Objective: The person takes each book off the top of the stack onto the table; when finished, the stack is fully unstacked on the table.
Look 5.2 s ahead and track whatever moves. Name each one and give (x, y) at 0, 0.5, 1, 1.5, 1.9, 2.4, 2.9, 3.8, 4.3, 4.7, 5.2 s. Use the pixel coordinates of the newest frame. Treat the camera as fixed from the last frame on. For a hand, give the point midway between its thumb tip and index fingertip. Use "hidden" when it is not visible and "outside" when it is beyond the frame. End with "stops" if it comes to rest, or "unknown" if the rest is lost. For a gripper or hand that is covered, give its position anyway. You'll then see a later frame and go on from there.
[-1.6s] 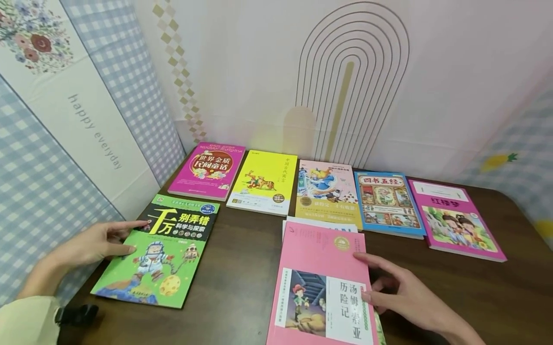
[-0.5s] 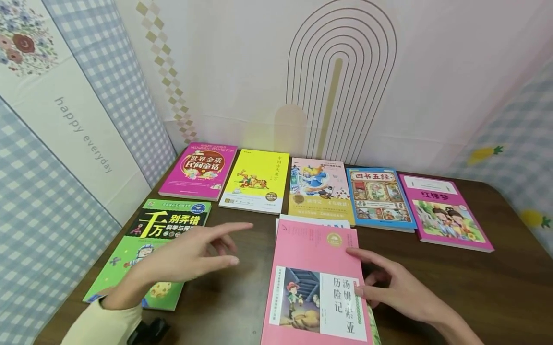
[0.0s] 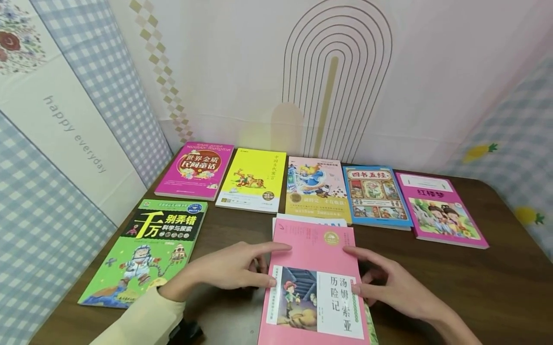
pink Tom Sawyer book: (314, 286) (314, 286) (315, 285) (326, 288) (333, 287) (329, 287) (319, 286) (306, 281) (292, 281) (275, 280) (246, 278)
left hand: (285, 265) (289, 266) (291, 265) (300, 266) (309, 263) (304, 263) (295, 268) (285, 272) (272, 273) (254, 272) (227, 271)
right hand: (351, 264) (354, 262) (357, 263) (366, 263) (376, 263) stops

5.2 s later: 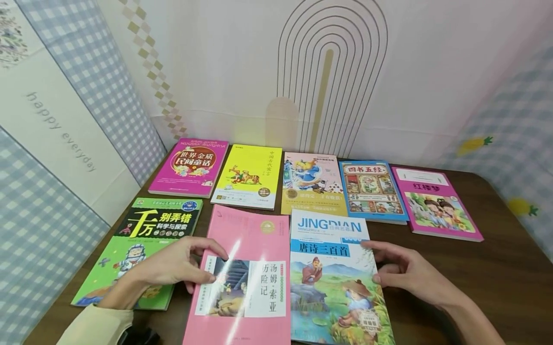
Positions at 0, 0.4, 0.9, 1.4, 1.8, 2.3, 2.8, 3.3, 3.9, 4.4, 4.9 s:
pink Tom Sawyer book: (243, 276) (228, 273) (225, 271) stops
blue and white Tang poems book: (335, 276) (335, 276) (335, 276) (335, 276) (335, 276) (335, 276) (335, 276) (330, 277) (329, 275) (340, 278) (348, 279)
left hand: (223, 269) (211, 267) (211, 259) (211, 255) (204, 250) (233, 243) (284, 256) (285, 257) (284, 259) (286, 258) (289, 261)
right hand: (370, 255) (370, 257) (369, 256) (370, 256) (370, 256) (370, 257) (367, 258) (361, 260) (357, 262) (366, 265) (369, 269)

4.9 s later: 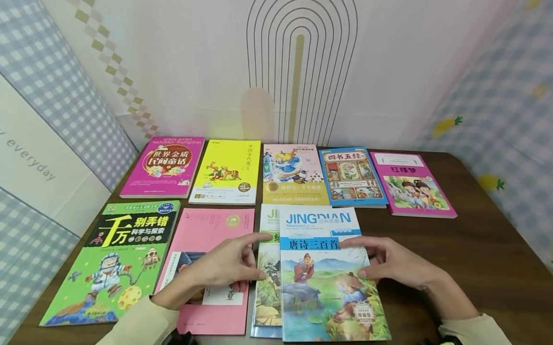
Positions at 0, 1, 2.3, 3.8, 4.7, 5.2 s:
blue and white Tang poems book: (328, 271) (365, 259) (389, 263) (384, 266) stops
right hand: (352, 256) (390, 243) (413, 248) (400, 253) (398, 234) (385, 228)

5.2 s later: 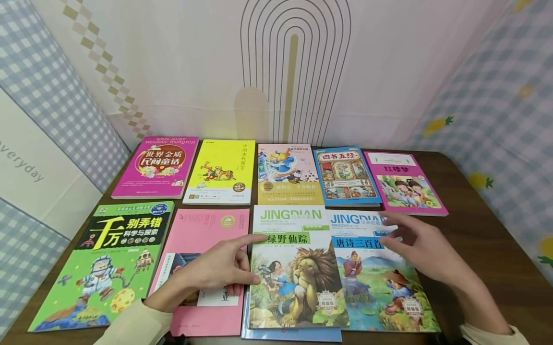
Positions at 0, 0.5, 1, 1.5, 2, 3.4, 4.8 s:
green Wizard of Oz book with lion cover: (295, 265) (295, 265) (296, 263) (297, 263) (298, 264) (321, 262) (327, 256)
right hand: (378, 227) (329, 241) (335, 232) (332, 231) (329, 231) (343, 240) (356, 235)

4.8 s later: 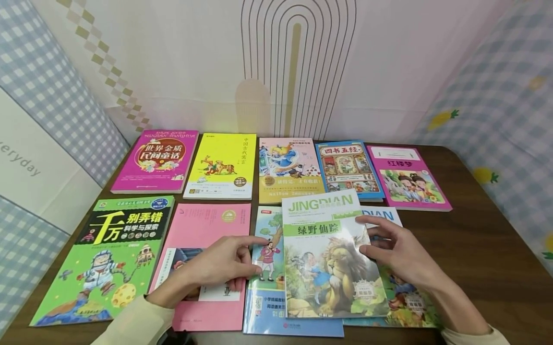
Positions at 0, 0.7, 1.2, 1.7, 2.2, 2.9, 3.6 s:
green Wizard of Oz book with lion cover: (329, 252) (348, 256) (358, 257) (400, 247) (474, 257) (468, 260) (462, 264)
right hand: (359, 231) (375, 236) (385, 237) (433, 231) (511, 238) unknown

